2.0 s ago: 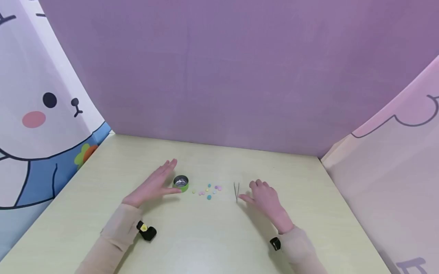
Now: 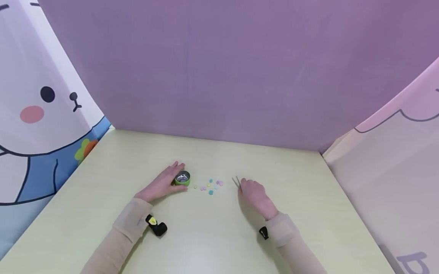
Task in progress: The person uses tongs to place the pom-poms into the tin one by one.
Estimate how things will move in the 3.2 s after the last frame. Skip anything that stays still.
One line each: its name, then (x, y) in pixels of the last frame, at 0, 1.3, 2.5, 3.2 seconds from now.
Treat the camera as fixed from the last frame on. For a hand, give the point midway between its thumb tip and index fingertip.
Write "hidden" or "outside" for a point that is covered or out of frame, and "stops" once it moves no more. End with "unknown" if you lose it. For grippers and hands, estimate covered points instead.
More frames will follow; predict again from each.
right hand: (242, 191) (239, 186) (233, 185) (233, 186)

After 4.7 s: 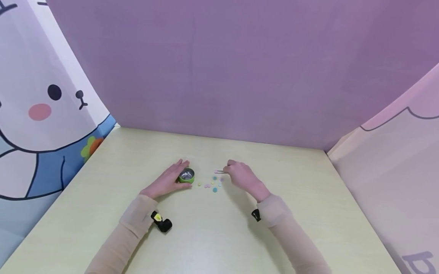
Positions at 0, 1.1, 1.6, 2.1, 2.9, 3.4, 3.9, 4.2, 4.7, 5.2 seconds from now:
metal tweezers: (223, 172) (194, 173) (194, 173) (198, 171) (219, 172) (229, 177) (229, 180) stops
pink pom-pom: (216, 173) (188, 174) stops
right hand: (226, 173) (199, 176) (199, 177) (202, 177) (225, 174) (234, 178) (233, 180) stops

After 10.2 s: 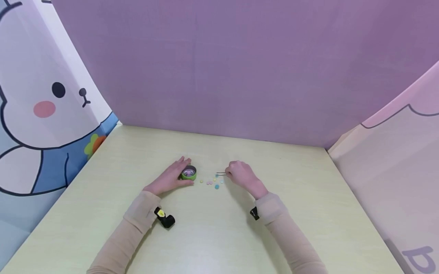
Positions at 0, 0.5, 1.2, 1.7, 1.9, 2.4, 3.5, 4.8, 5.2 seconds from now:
metal tweezers: (224, 174) (224, 174) (223, 174) (221, 172) (219, 171) (214, 170) (201, 169) (202, 168) (204, 167)
blue pom-pom: (217, 176) (217, 175) (217, 174) (214, 173) (213, 172) (208, 170) (195, 170) (192, 172) (192, 172)
right hand: (227, 175) (227, 176) (226, 174) (224, 173) (222, 172) (217, 171) (203, 169) (203, 168) (207, 168)

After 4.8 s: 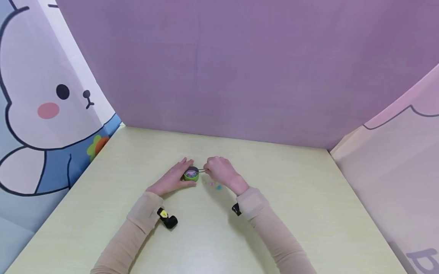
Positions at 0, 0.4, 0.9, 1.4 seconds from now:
metal tweezers: (202, 170) (205, 170) (211, 171) (222, 174)
right hand: (204, 171) (208, 171) (215, 172) (224, 175)

